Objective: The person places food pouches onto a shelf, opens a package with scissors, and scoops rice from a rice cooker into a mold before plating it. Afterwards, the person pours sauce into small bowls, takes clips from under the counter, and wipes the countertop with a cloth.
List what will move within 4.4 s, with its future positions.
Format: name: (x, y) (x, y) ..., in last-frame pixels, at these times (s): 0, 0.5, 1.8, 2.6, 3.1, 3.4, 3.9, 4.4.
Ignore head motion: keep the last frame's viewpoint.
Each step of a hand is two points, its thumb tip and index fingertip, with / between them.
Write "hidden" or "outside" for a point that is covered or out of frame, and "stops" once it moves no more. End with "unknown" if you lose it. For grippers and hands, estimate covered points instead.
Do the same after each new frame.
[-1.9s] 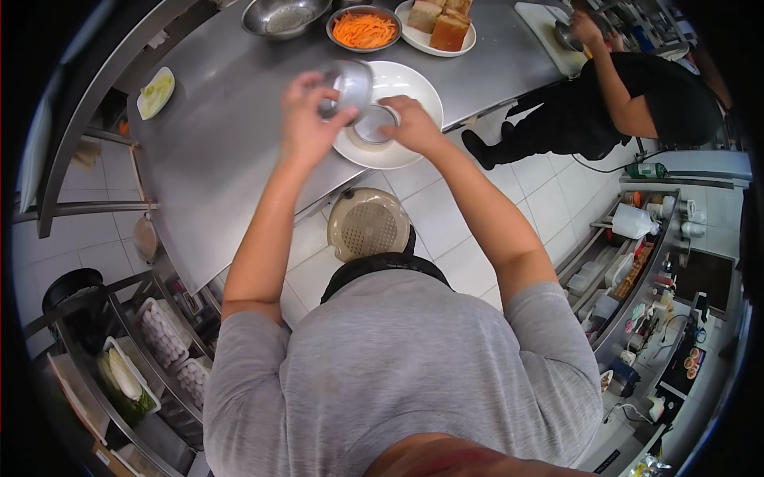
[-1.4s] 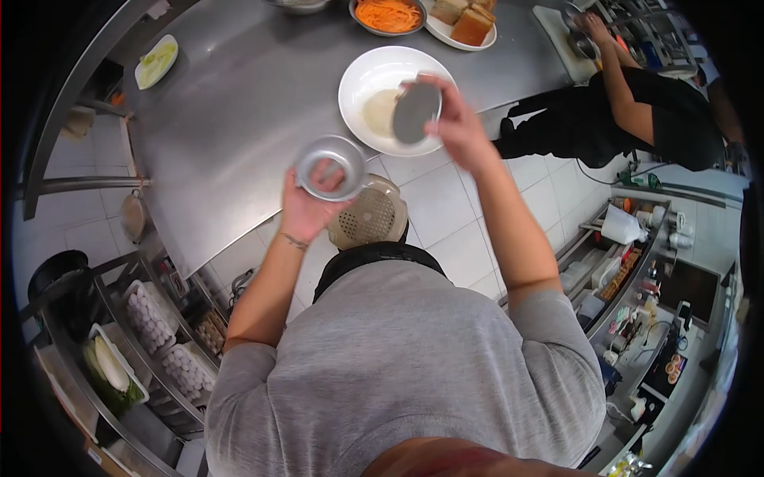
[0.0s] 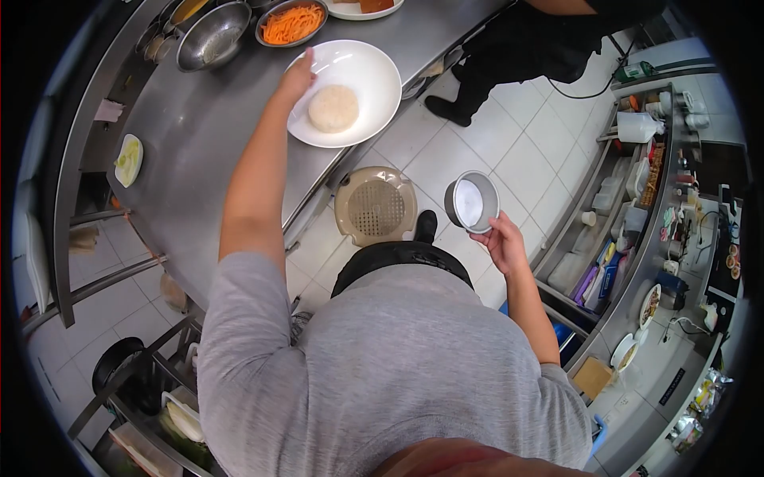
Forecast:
round metal rice mold: (472, 202) (466, 194) (552, 301) (527, 465) (505, 457) stops
white plate with rice: (343, 93) (340, 94) (487, 173) hidden hidden hidden hidden hidden
brown cardboard box: (592, 377) (592, 377) (592, 377) (592, 377) (592, 377) (601, 380) (670, 439) hidden
left hand: (307, 50)/(312, 67) (286, 79)/(284, 99) (535, 258)/(525, 256) (519, 214)/(513, 208) (597, 363)/(611, 357) (612, 379)/(615, 376) unknown
right hand: (494, 216)/(484, 207) (489, 210)/(479, 202) (562, 325)/(557, 316) (520, 468)/(510, 473) (499, 470)/(489, 476) outside (563, 454)/(558, 461) (589, 412)/(590, 415)

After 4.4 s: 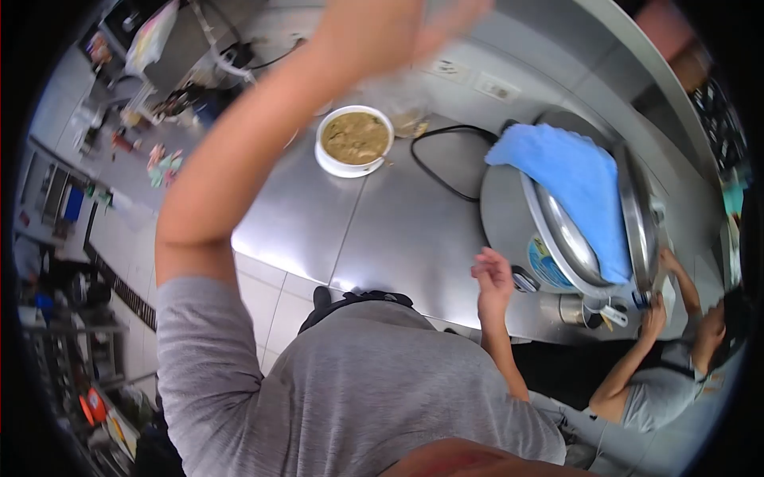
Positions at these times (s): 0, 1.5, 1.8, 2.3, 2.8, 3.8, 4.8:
green cloth: (165, 168) (136, 165) (112, 159) (114, 160) (146, 164) (99, 143) (99, 143)
black tape dispenser: hidden (131, 95) (131, 95) (131, 95) (131, 95) (117, 99) (106, 96)
pink-handled scissors: hidden hidden hidden hidden hidden (104, 120) (137, 74)
left hand: (476, 3)/outside (151, 329)/(154, 333) (125, 287)/(128, 288) (101, 231)/(103, 228) (89, 156)/(93, 155) (113, 109)/(117, 102) (118, 118)/(121, 108)
right hand: (478, 268)/(486, 250) (140, 148)/(144, 137) (115, 136)/(118, 135) (122, 136)/(123, 135) (151, 161)/(155, 157) (99, 124)/(103, 114) (137, 68)/(140, 62)

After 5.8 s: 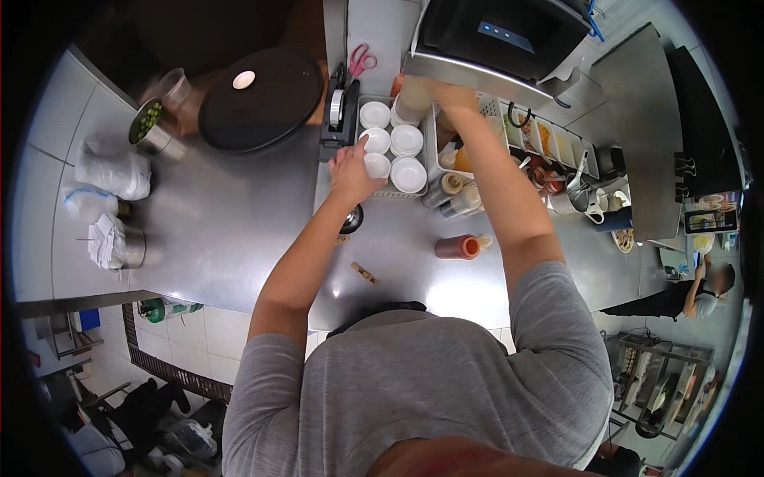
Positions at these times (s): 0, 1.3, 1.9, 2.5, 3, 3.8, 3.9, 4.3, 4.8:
small white sauce bowl: (375, 166) (317, 165) (305, 140) (290, 188) stops
large brown sauce squeeze bottle: (415, 98) (362, 80) (378, 95) (452, 107) (458, 121) stops
red sauce squeeze bottle: (457, 248) (457, 248) (457, 248) (457, 248) (457, 248) (457, 256) (463, 252) (458, 252) (492, 302)
translucent nozzle cap: (485, 242) (485, 242) (485, 242) (485, 242) (484, 243) (473, 250) (475, 252) (471, 249) (512, 253)
left hand: (388, 182)/(363, 136) (333, 172)/(286, 137) (326, 150)/(271, 113) (303, 197)/(276, 173) (459, 270)/(449, 226) (470, 268)/(462, 242) (475, 269)/(466, 244) (467, 268)/(458, 242) (501, 307)/(503, 299)
right hand: (410, 68)/(428, 49) (331, 132)/(322, 125) (356, 106)/(337, 94) (449, 72)/(457, 63) (480, 249)/(496, 232) (478, 273)/(489, 251) (484, 282)/(491, 259) (474, 270)/(485, 252) (520, 282)/(486, 260)

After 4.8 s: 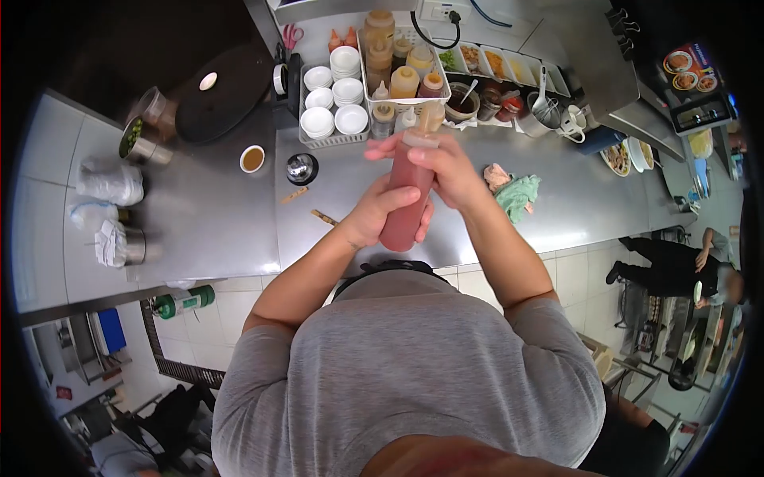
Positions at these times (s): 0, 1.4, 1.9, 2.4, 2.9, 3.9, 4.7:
green cloth: (517, 196) (526, 195) (525, 192) (459, 201) (457, 219) stops
pink cloth: (495, 176) (496, 175) (497, 173) (428, 215) stops
red sauce squeeze bottle: (407, 194) (322, 59) (396, 43) hidden hidden hidden hidden
translucent nozzle cap: (419, 140) (297, 60) (399, 37) hidden hidden hidden hidden
light wooden clothespin: (294, 194) (294, 194) (294, 194) (294, 200) (294, 206) (409, 299) (400, 287)
dark wooden clothespin: (323, 217) (323, 217) (323, 217) (323, 217) (339, 198) (418, 302) (410, 290)
string of wooden clothespins: hidden hidden hidden hidden hidden (476, 331) (445, 316)
left hand: (415, 196)/(431, 196) (317, 66)/(288, 51) (404, 56)/(403, 33) (312, 167)/(311, 163) (295, 218)/(296, 215) (385, 280)/(379, 272) (393, 264)/(380, 251)
right hand: (412, 153)/(384, 149) (489, 172)/(516, 169) (490, 172)/(515, 171) (426, 222)/(437, 205) (341, 207)/(339, 197) (410, 311)/(415, 315) (399, 297)/(403, 304)

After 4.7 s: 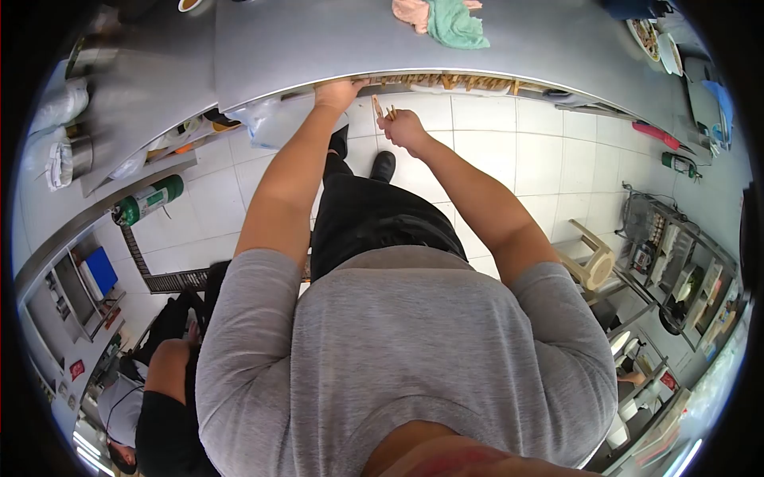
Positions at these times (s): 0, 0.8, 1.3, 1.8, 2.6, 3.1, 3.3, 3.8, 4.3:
light wooden clothespin: (377, 107) (366, 88) (364, 89) hidden hidden hidden hidden hidden hidden
dark wooden clothespin: (392, 114) (393, 111) (395, 108) (430, 122) (546, 93) hidden hidden hidden hidden
string of wooden clothespins: (442, 81) (461, 83) (473, 78) (481, 86) (508, 98) (519, 102) stops
left hand: (368, 83)/(352, 70) (361, 85)/(348, 73) (367, 85)/(356, 77) (367, 92)/(361, 87) (371, 101)/(359, 83) (414, 64)/(415, 37) (402, 43)/(388, 11) (407, 42)/(392, 9) (421, 51)/(409, 22)
right hand: (377, 121)/(383, 130) (360, 100)/(367, 108) (393, 121)/(392, 104) (443, 115)/(443, 111) (550, 107)/(548, 102) (459, 186)/(458, 187) (450, 213)/(446, 215) (473, 202)/(471, 199) (465, 187)/(463, 185)

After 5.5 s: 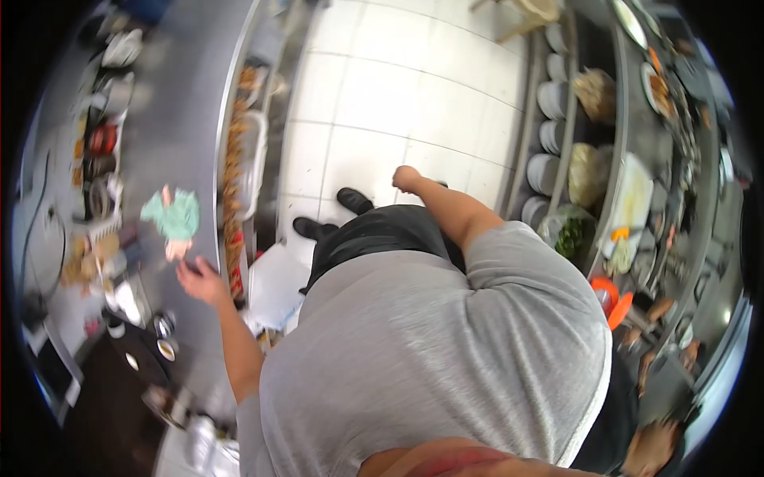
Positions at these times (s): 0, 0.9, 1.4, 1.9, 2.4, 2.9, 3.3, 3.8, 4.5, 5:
green cloth: (172, 215) (172, 215) (172, 215) (172, 215) (172, 215) (172, 215) (172, 215) (172, 215) (152, 168) (192, 39)
pink cloth: (178, 248) (178, 248) (178, 248) (178, 248) (178, 248) (178, 248) (178, 248) (178, 248) (151, 204) (179, 73)
left hand: (196, 256)/(181, 260) (210, 249)/(193, 248) (194, 263)/(175, 264) (166, 278)/(151, 268) (183, 311)/(172, 303) (176, 310)/(166, 302) (179, 301)/(170, 293) (176, 315)/(183, 318) (175, 289)/(181, 289) (159, 212)/(163, 215)
right hand: (394, 184)/(401, 188) (650, 465)/(649, 450) (321, 182)/(340, 177) (278, 265)/(286, 261) (232, 277)/(238, 273) (215, 281)/(222, 278) (216, 274)/(222, 272) (167, 258)/(164, 247) (145, 212)/(138, 198) (173, 73)/(171, 71)

